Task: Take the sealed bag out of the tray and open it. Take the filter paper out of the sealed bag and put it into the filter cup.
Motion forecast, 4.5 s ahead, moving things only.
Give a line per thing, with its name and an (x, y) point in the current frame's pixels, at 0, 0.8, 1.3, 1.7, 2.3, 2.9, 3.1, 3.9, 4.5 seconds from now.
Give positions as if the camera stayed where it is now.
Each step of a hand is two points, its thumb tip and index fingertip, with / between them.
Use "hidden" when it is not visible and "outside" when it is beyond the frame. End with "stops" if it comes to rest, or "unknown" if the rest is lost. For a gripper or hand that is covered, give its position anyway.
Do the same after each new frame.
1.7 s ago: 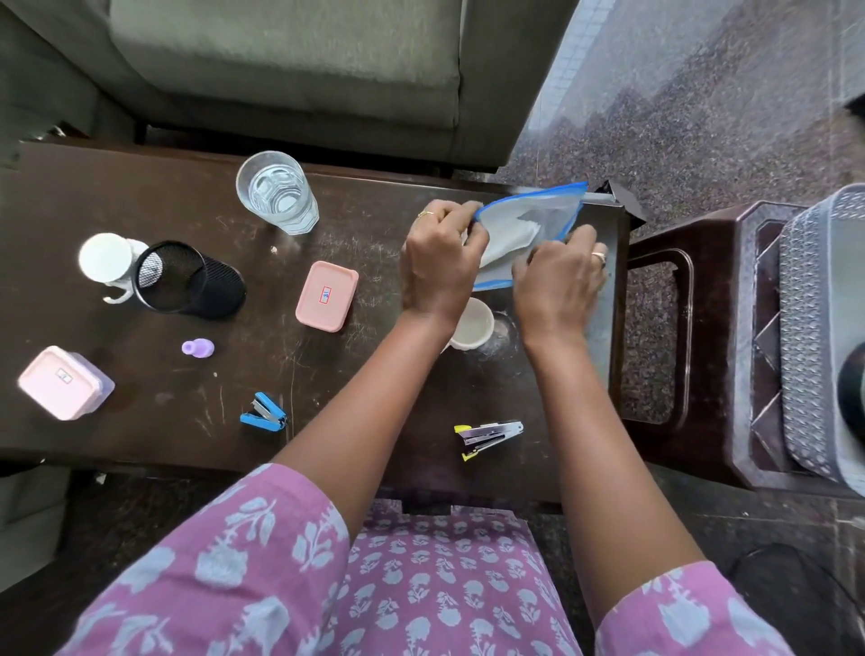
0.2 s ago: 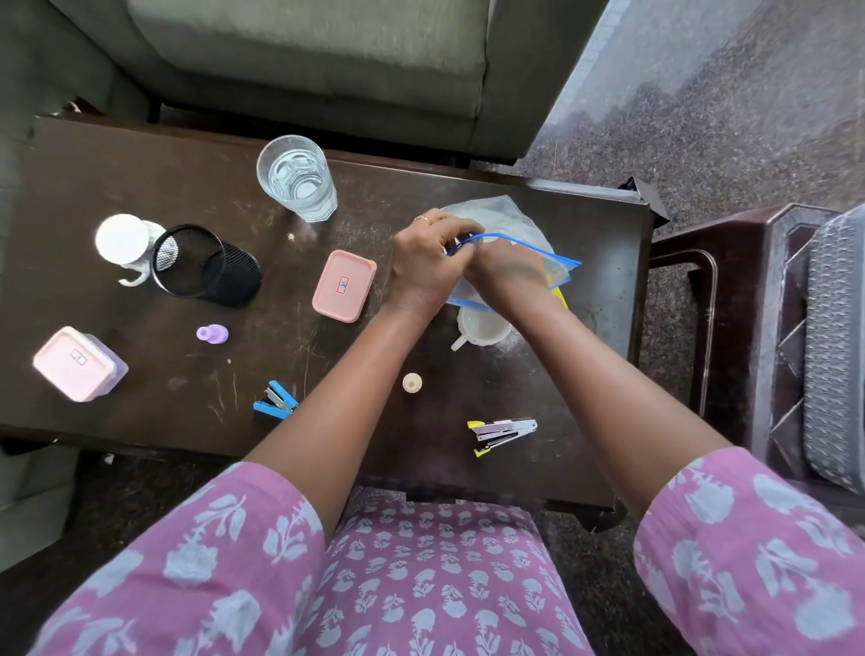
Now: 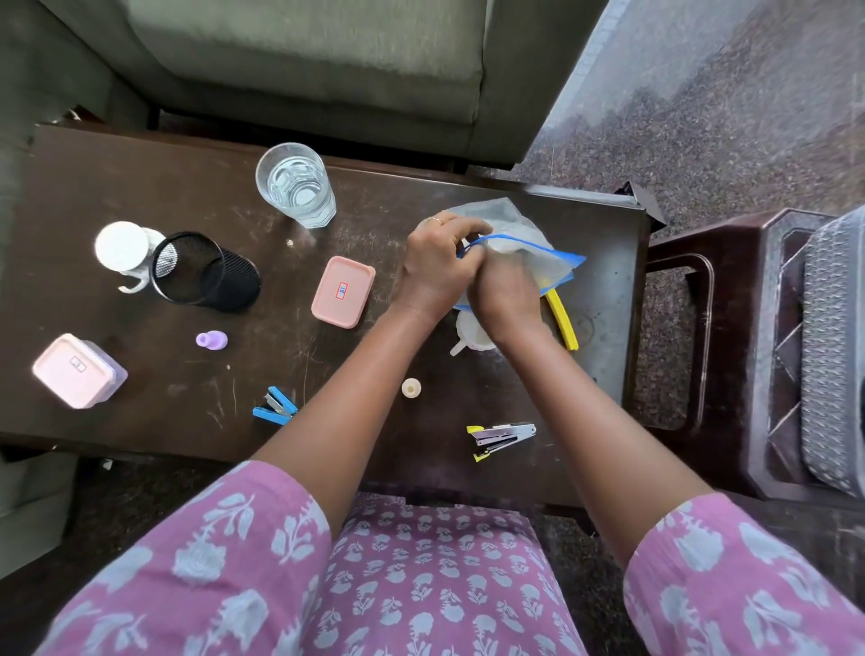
clear zip bag with blue seal: (514, 243) (494, 240) (471, 249) stops
white filter paper: (514, 246) (554, 295) (521, 276) (498, 280) (398, 246) (327, 238) (296, 233) (220, 264) (203, 273)
left hand: (475, 244)/(484, 230) (531, 290)/(527, 260) (444, 220)/(495, 253) (479, 282)/(479, 266) (400, 231)/(411, 236) (321, 228)/(317, 222) (280, 223)/(279, 216) (160, 296)/(140, 281) (159, 297)/(148, 270)
right hand: (482, 265)/(476, 259) (564, 252)/(593, 240) (537, 275)/(553, 242) (511, 281)/(536, 242) (405, 288)/(422, 218) (352, 243)/(355, 248) (325, 236)/(325, 234) (228, 239)/(228, 230) (191, 234)/(220, 223)

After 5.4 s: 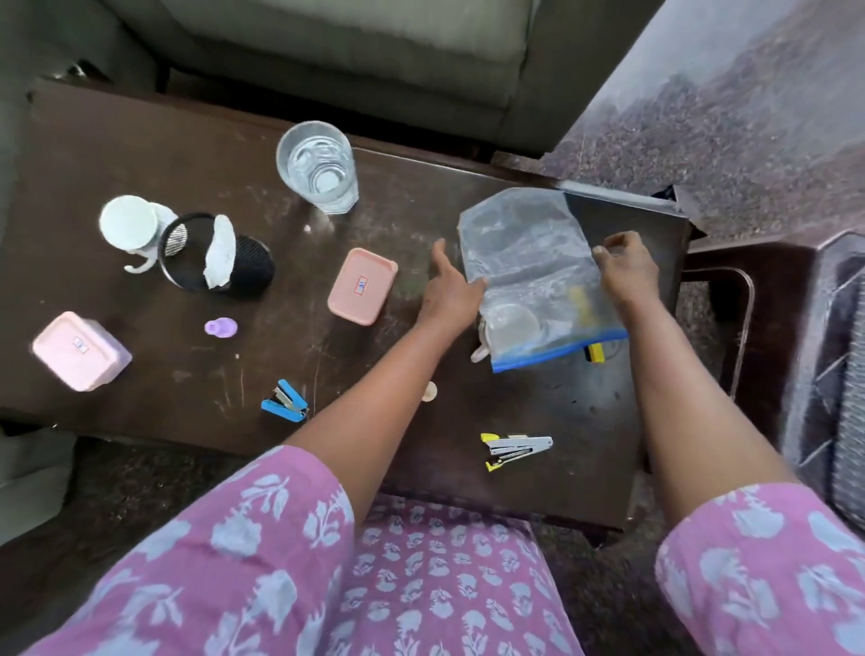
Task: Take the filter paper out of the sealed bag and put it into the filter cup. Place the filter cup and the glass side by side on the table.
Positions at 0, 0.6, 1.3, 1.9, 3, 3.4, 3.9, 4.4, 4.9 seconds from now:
clear zip bag with blue seal: (537, 277) (574, 244) (607, 247) (616, 279) (604, 281) stops
white filter paper: (220, 252) (220, 252) (220, 252) (220, 252) (220, 252) (220, 252) (237, 241) (409, 209) (408, 192)
black mesh cup: (216, 256) (216, 256) (216, 256) (216, 256) (216, 256) (219, 249) (233, 233) (402, 192) (406, 183)
left hand: (486, 278)/(439, 240) (487, 236)/(488, 218) (540, 182)/(526, 175) (574, 276)/(574, 245) (240, 260)/(229, 232) (150, 260)/(129, 254) (155, 248)/(144, 232) (317, 192)/(292, 161) (351, 193)/(270, 152)
right hand: (599, 247)/(606, 245) (629, 241)/(647, 213) (662, 216)/(680, 220) (663, 270)/(676, 272) (282, 280)/(297, 249) (210, 307)/(258, 217) (212, 284)/(255, 215) (377, 241)/(441, 180) (377, 217)/(441, 173)

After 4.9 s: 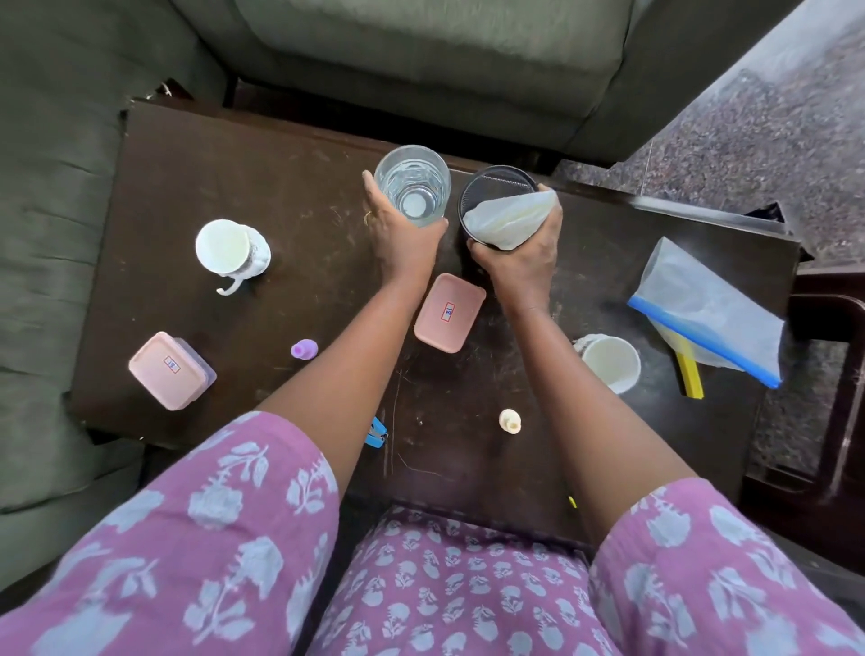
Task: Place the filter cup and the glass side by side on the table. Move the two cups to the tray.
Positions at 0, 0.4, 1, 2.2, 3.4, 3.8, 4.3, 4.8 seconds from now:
white patterned mug: (231, 252) (231, 252) (231, 252) (231, 252) (246, 247) (376, 280) (669, 297) outside
white patterned mug: (608, 364) (608, 364) (608, 364) (508, 308) (347, 285) (447, 320) (740, 340) outside
left hand: (444, 217)/(364, 176) (439, 212)/(368, 176) (441, 214)/(367, 180) (367, 305)/(322, 273) (281, 254)/(218, 234) (408, 297)/(350, 260) (674, 326)/(627, 261) outside
right hand: (471, 244)/(540, 197) (466, 236)/(530, 187) (466, 238)/(537, 184) (497, 320)/(521, 281) (338, 309)/(354, 248) (426, 334)/(457, 289) (693, 336)/(760, 310) outside

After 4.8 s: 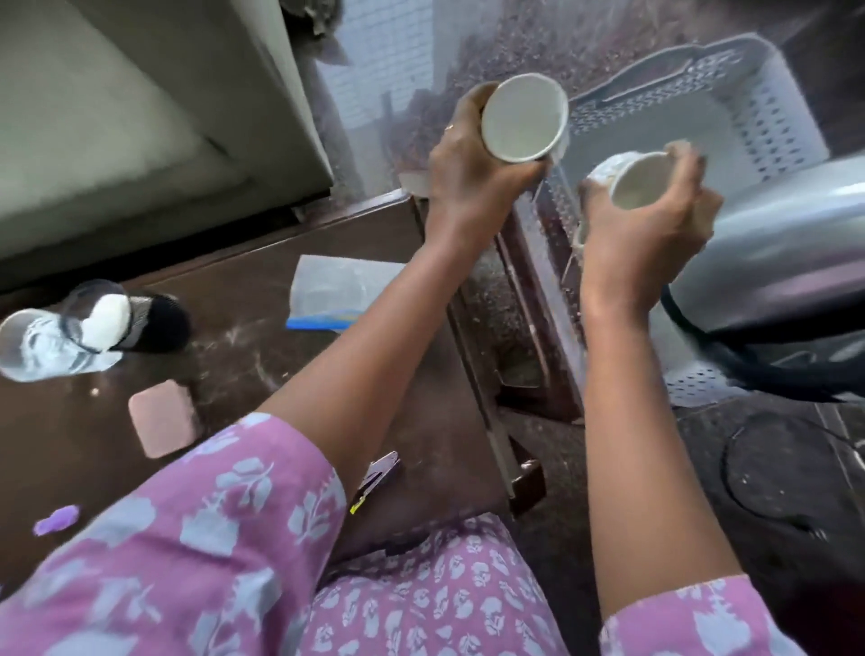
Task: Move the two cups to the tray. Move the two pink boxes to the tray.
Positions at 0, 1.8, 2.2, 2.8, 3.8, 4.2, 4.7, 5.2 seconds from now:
white patterned mug: (524, 119) hidden (699, 105) stops
white patterned mug: (635, 184) hidden hidden (729, 162) stops
pink lidded box: (165, 418) (165, 418) (165, 418) (165, 418) (165, 418) (164, 412) (75, 466) (71, 463)

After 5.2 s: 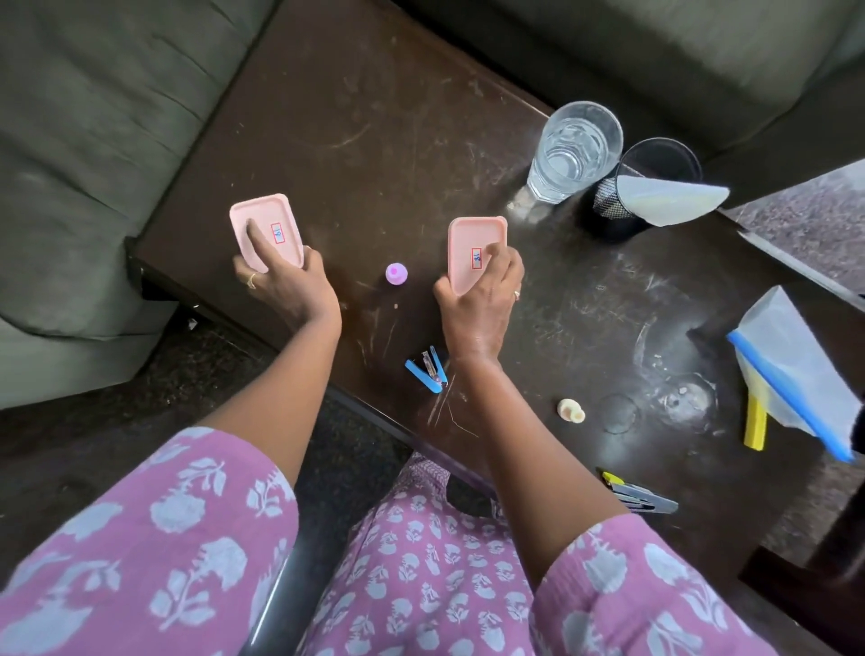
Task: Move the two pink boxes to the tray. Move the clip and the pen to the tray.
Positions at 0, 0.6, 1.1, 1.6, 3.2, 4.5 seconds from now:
pink lidded box: (477, 254) (645, 311) outside outside outside hidden
pink lidded box: (268, 233) (562, 265) outside outside outside hidden
left hand: (304, 253)/(250, 224) (575, 297)/(555, 243) outside outside outside (619, 449)/(637, 423)
right hand: (447, 281)/(488, 249) (614, 325)/(672, 307) outside outside outside (650, 465)/(682, 477)

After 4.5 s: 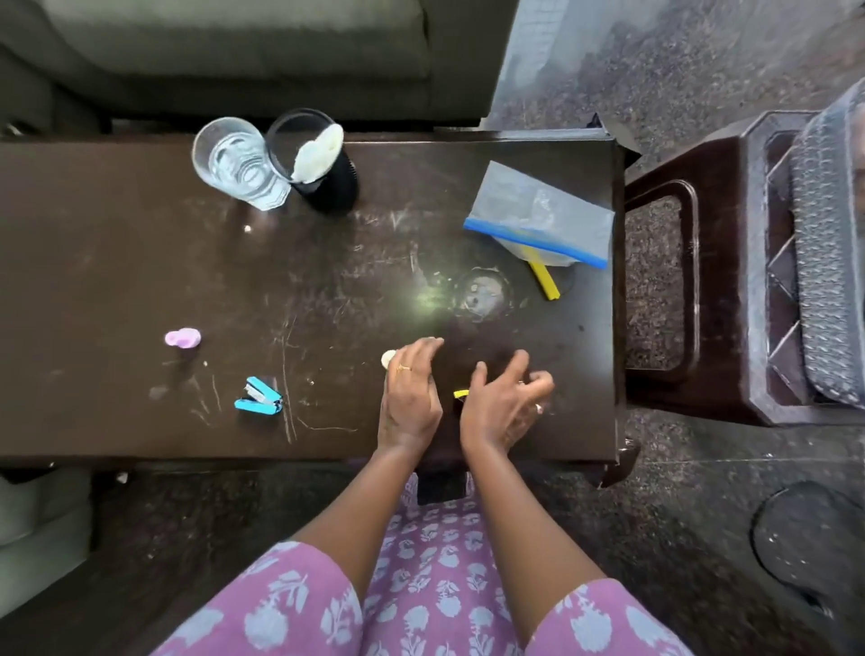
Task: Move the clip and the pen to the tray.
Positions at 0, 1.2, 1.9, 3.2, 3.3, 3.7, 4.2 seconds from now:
small blue stapler: (258, 396) (254, 393) (478, 223) (863, 297) (862, 298) (854, 286) (854, 286)
silver and yellow stapler: (464, 395) (411, 317) (593, 263) outside outside outside outside
left hand: (424, 369)/(435, 338) (269, 381)/(250, 405) (492, 235)/(461, 206) outside outside outside (573, 238)/(569, 234)
right hand: (480, 365)/(512, 358) (400, 332)/(421, 298) (577, 284)/(610, 244) (852, 349)/(854, 330) (854, 348)/(854, 329) outside (583, 277)/(582, 270)

